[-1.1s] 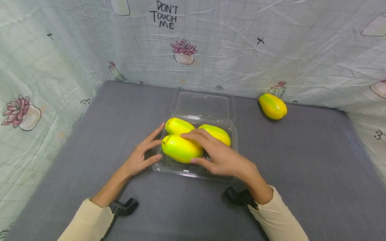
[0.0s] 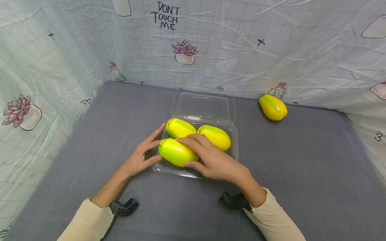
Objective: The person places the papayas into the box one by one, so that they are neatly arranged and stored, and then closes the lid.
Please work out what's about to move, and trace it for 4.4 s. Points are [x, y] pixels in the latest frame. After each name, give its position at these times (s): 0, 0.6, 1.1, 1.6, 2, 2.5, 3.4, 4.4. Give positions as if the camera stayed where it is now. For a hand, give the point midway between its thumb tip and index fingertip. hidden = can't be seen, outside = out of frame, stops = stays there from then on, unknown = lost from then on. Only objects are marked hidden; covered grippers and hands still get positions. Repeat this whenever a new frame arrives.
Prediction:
right hand: [181, 154] [179, 155] [180, 156] [179, 157] [192, 146] [248, 102] [278, 100] [280, 107]

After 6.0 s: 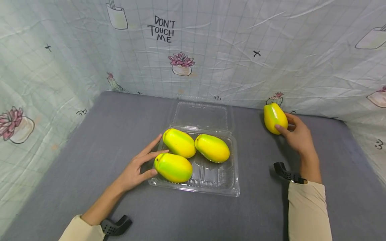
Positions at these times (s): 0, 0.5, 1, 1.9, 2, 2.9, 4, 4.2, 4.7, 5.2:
yellow-green papaya: [276, 118] [273, 114] [270, 111] [256, 111] [254, 112] [237, 130] [221, 150] [218, 153] [216, 158] [215, 161]
right hand: [281, 119] [280, 115] [277, 111] [262, 113] [260, 115] [245, 132] [227, 149] [224, 152] [224, 155] [222, 158]

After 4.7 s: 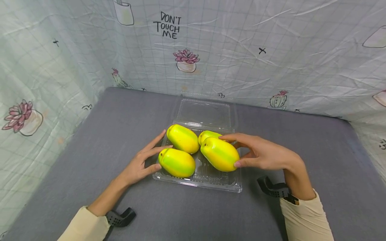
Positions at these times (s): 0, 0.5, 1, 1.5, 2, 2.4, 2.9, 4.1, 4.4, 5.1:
yellow-green papaya: [220, 155] [219, 157] [217, 159] [214, 161] [211, 167] stops
left hand: [165, 156] [165, 156] [164, 156] [165, 155] [164, 156] [165, 156] [165, 155] [165, 156] [165, 155] [153, 132]
right hand: [228, 152] [226, 155] [224, 157] [221, 160] [218, 164] [216, 165] [228, 138] [235, 119] stops

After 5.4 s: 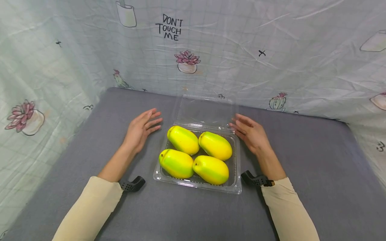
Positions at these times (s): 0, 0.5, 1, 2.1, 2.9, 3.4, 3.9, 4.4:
clear plastic box with hinged lid: [201, 146] [200, 146] [200, 140] [201, 134] [201, 133] [200, 135] [200, 140] [201, 145]
left hand: [152, 111] [164, 105] [164, 102] [166, 100] [163, 100] [161, 102] [159, 107] [159, 115]
right hand: [236, 119] [235, 117] [236, 115] [241, 110] [244, 107] [244, 111] [247, 118] [248, 127]

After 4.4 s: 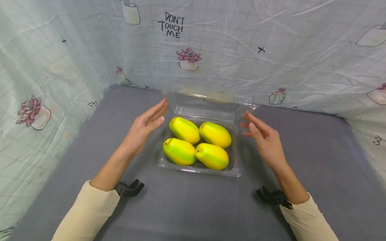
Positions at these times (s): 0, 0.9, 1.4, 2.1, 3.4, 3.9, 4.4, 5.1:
clear plastic box with hinged lid: [203, 137] [201, 141] [201, 144] stops
left hand: [163, 110] [160, 125] [158, 133] [155, 133] [158, 140] [159, 143] [159, 147] [161, 147]
right hand: [247, 121] [246, 136] [242, 147] [240, 150] [240, 152] [239, 154] [236, 155] [236, 156]

